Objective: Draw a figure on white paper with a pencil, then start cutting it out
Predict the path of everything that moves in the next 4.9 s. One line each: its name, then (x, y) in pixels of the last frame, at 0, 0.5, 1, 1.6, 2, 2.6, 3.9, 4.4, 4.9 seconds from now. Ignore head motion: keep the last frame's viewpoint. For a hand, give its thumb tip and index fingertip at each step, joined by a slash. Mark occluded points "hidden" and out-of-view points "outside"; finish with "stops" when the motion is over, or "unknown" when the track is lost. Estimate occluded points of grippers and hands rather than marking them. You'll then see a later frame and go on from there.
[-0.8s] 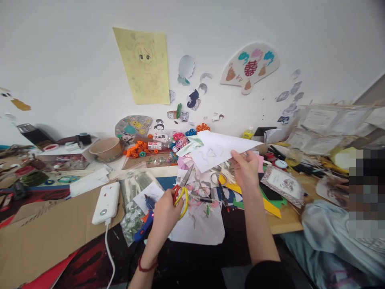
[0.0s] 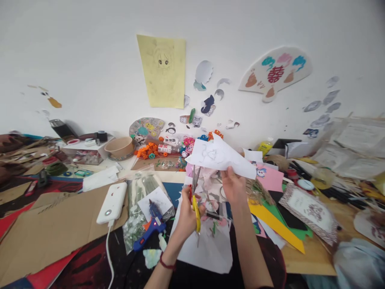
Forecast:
yellow and red handled scissors: (195, 201) (190, 196) (189, 194) (189, 193) (190, 196) (189, 193) (190, 190) (191, 189) (183, 184)
white paper with pencil figure: (219, 157) (212, 163) (213, 163) (213, 163) (214, 164) (213, 164) (214, 168) (216, 169) (222, 164)
left hand: (204, 203)/(195, 190) (193, 190)/(193, 187) (193, 188)/(193, 189) (197, 188)/(189, 197) (195, 190)/(192, 195) (195, 188)/(192, 193) (194, 187)/(193, 193) (196, 185)/(197, 197) (194, 182)/(198, 190)
right hand: (229, 166)/(237, 155) (219, 171)/(226, 160) (219, 172)/(226, 161) (220, 173)/(227, 162) (221, 173)/(229, 162) (219, 175)/(226, 164) (220, 176)/(226, 165) (222, 177)/(227, 167) (235, 160)/(234, 151)

